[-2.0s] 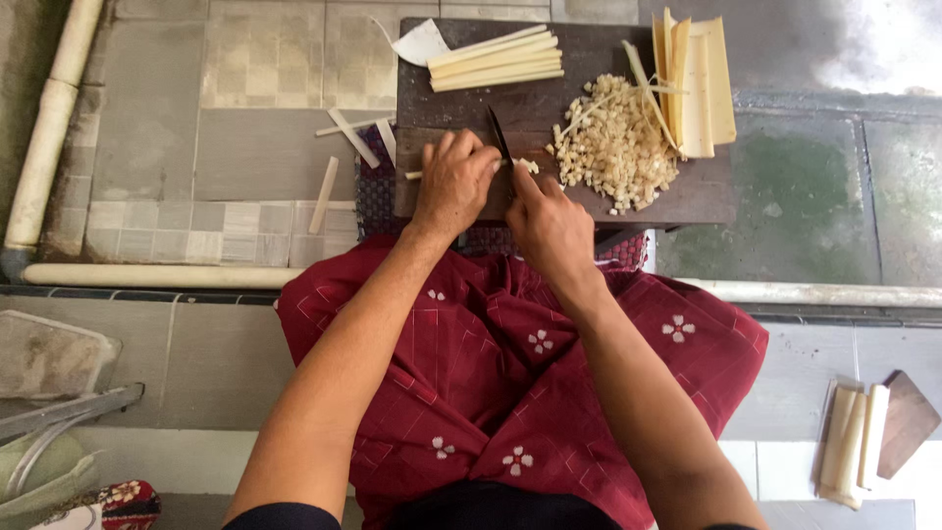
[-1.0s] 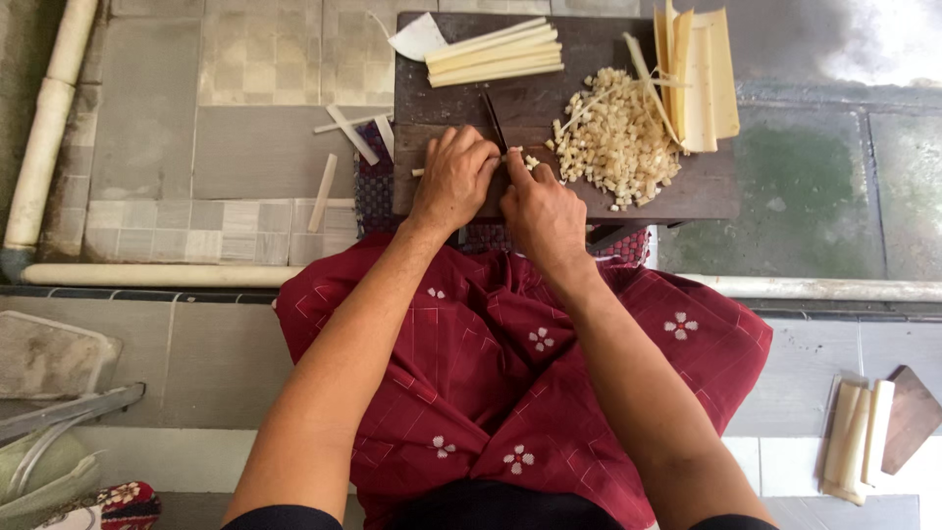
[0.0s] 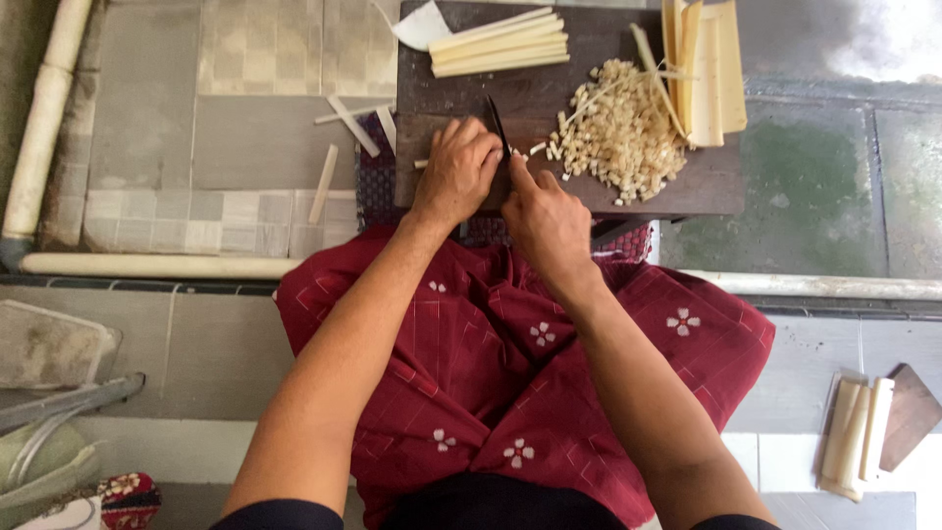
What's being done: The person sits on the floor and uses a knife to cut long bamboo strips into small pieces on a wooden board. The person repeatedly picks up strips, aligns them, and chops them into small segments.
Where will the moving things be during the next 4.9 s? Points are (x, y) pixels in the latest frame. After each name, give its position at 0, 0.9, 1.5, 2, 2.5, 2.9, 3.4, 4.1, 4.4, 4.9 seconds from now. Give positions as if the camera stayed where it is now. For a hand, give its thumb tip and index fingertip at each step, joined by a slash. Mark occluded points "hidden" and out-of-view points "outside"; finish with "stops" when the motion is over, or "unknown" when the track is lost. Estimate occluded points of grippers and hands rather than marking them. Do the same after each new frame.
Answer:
dark-bladed knife: (499, 131) (506, 161) (531, 133) (502, 157) (487, 124) (524, 129) (508, 149) (517, 146) (510, 149) (503, 160)
thin pale bamboo strip: (459, 158) (460, 158) (466, 156) (466, 155) (467, 154) (475, 155) (479, 157) (484, 162) stops
right hand: (517, 193)/(516, 154) (523, 225)/(521, 185) (547, 194)/(548, 157) (521, 221)/(521, 181) (505, 191)/(505, 149) (538, 194)/(542, 155) (524, 214)/(526, 174) (531, 216)/(536, 178) (524, 218)/(530, 178) (521, 224)/(522, 186)

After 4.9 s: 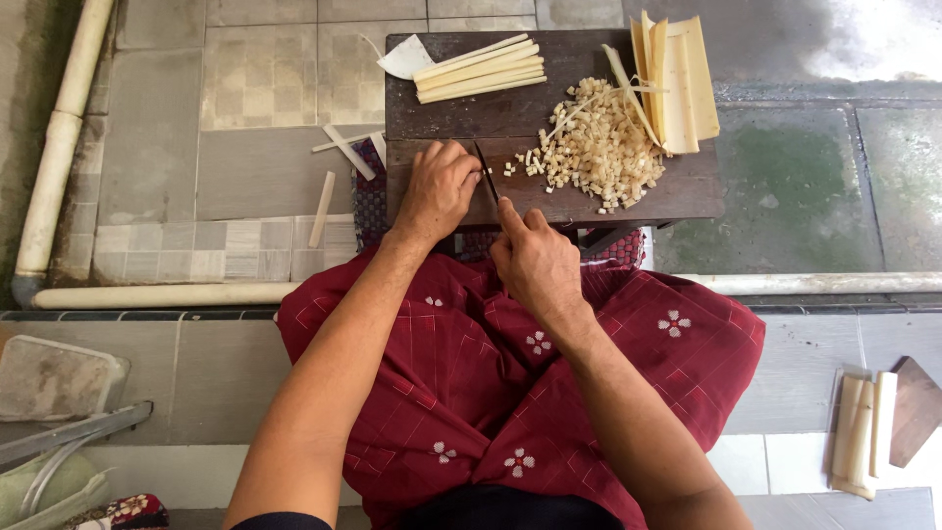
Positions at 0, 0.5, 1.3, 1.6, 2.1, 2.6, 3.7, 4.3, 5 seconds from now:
dark-bladed knife: (487, 175) (476, 146) (485, 173) (487, 145) (482, 168) (468, 149) (477, 151) (479, 166) (466, 136)
right hand: (508, 235)/(507, 199) (498, 202)/(499, 162) (503, 231)/(502, 190) (510, 205)/(508, 164) (504, 226)/(501, 189) (490, 212)/(487, 171) (496, 218)/(494, 179) (504, 229)/(498, 189) (490, 196)/(485, 155)

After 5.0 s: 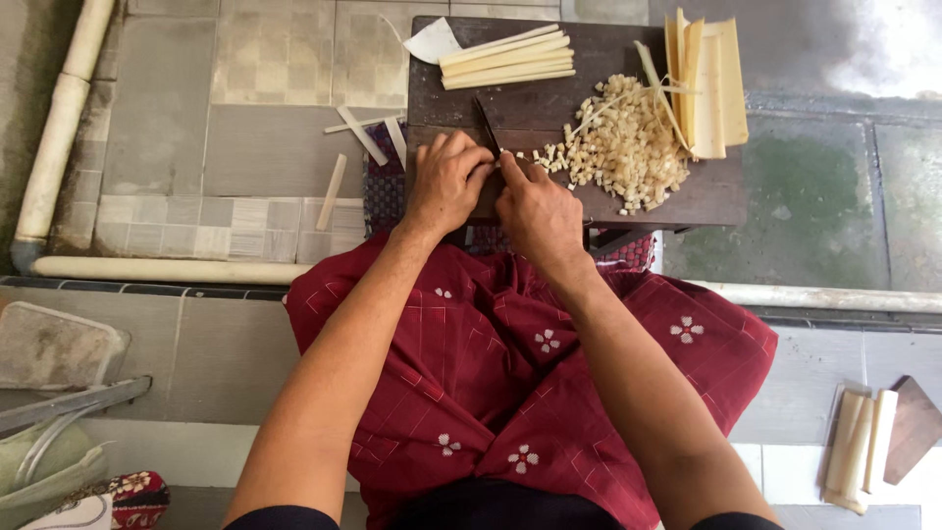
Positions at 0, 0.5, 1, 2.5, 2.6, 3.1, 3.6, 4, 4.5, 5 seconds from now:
dark-bladed knife: (489, 130) (504, 157) (500, 152) (515, 144) (502, 154) (501, 171) (507, 144) (497, 172) (483, 140) (499, 159)
right hand: (510, 193)/(507, 150) (523, 219)/(522, 181) (518, 219)/(518, 175) (531, 202)/(527, 165) (523, 215)/(520, 179) (522, 231)/(519, 189) (521, 203)/(520, 165) (516, 237)/(514, 194) (507, 203)/(507, 162) (517, 221)/(518, 183)

